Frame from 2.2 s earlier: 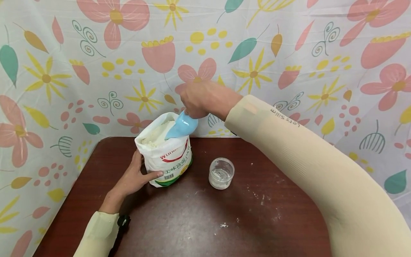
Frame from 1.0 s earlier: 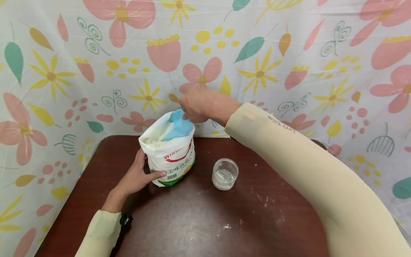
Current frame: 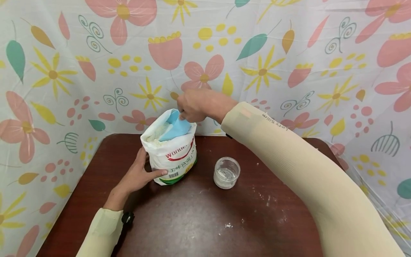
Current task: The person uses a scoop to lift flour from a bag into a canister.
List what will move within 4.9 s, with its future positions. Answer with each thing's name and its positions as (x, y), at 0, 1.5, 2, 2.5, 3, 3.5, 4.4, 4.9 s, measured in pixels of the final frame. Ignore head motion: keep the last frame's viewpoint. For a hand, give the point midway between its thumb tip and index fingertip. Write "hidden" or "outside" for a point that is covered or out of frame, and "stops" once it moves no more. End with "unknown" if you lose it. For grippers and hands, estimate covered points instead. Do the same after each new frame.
light blue plastic scoop: (178, 126) (179, 125) (184, 124) (187, 123) (192, 120) (200, 120) (224, 122) (237, 135)
right hand: (191, 118) (194, 117) (203, 115) (210, 115) (215, 114) (227, 115) (251, 119) (265, 134)

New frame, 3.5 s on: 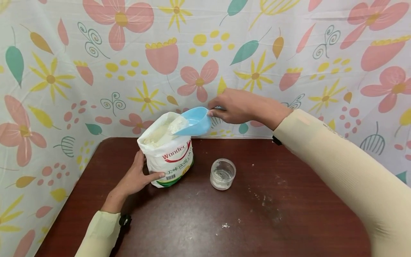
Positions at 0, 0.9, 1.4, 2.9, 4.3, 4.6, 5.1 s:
light blue plastic scoop: (196, 122) (219, 124) (232, 136) (244, 160) (237, 163) (236, 162) (233, 162)
right hand: (222, 116) (245, 120) (258, 135) (270, 159) (251, 154) (249, 152) (246, 150)

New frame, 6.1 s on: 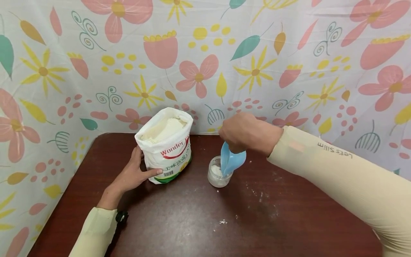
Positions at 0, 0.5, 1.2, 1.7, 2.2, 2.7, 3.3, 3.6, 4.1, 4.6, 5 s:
light blue plastic scoop: (232, 159) (234, 159) (235, 154) (234, 143) (228, 133) (218, 126) (205, 120) (198, 119) (195, 122) (190, 124) (185, 126)
right hand: (244, 143) (247, 145) (255, 145) (263, 136) (256, 127) (249, 118) (229, 111) (222, 108) (214, 106) (204, 111) (200, 112)

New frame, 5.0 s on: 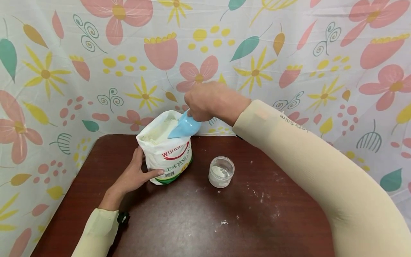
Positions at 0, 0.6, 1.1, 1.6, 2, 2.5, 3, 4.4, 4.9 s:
light blue plastic scoop: (186, 126) (184, 128) (183, 128) (183, 128) (183, 128) (181, 128) (178, 129) (173, 128) (173, 128)
right hand: (200, 113) (197, 117) (197, 118) (198, 118) (197, 117) (193, 116) (187, 115) (186, 119) (191, 122)

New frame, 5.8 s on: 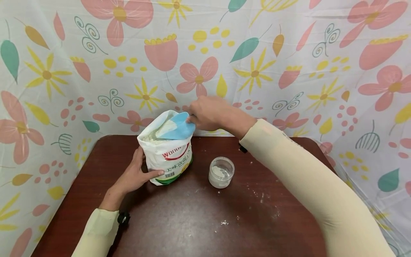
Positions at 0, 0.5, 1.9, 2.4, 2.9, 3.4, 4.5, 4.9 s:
light blue plastic scoop: (179, 128) (185, 126) (203, 124) (220, 135) (235, 152) (243, 160) (242, 161) (238, 161)
right hand: (195, 119) (209, 123) (231, 124) (250, 138) (265, 157) (270, 165) (268, 163) (262, 162)

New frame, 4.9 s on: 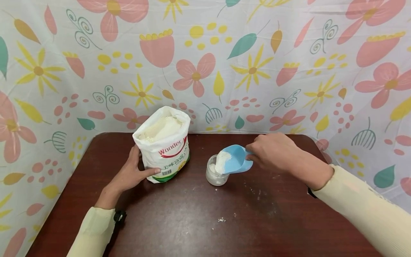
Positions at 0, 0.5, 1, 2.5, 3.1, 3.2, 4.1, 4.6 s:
light blue plastic scoop: (236, 159) (233, 159) (232, 159) (230, 159) (232, 159) (234, 160) (232, 142) (215, 129)
right hand: (259, 160) (256, 159) (257, 159) (257, 158) (257, 158) (259, 159) (263, 136) (244, 124)

